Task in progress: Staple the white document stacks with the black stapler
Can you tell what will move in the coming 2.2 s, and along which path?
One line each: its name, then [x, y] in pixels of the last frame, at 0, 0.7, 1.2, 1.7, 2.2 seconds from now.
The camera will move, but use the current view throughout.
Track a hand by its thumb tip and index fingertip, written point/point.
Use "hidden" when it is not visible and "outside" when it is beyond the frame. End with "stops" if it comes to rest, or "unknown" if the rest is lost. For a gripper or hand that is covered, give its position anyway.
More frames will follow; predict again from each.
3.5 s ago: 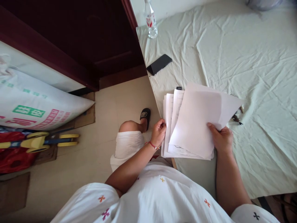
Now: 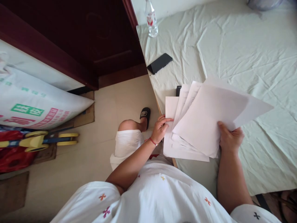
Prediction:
fanned sheaf of white papers: [209, 119] [215, 123] [209, 122] stops
thin stack of white documents: [174, 133] [176, 127] hidden hidden hidden
left hand: [167, 125]/[173, 121] [172, 117]/[173, 117] [178, 114]/[178, 117] [178, 119]/[179, 117] [179, 119]/[179, 116]
right hand: [218, 122]/[222, 122] [225, 123]/[228, 122] [222, 123]/[223, 122] [220, 123]/[221, 122] [219, 123]/[221, 121]

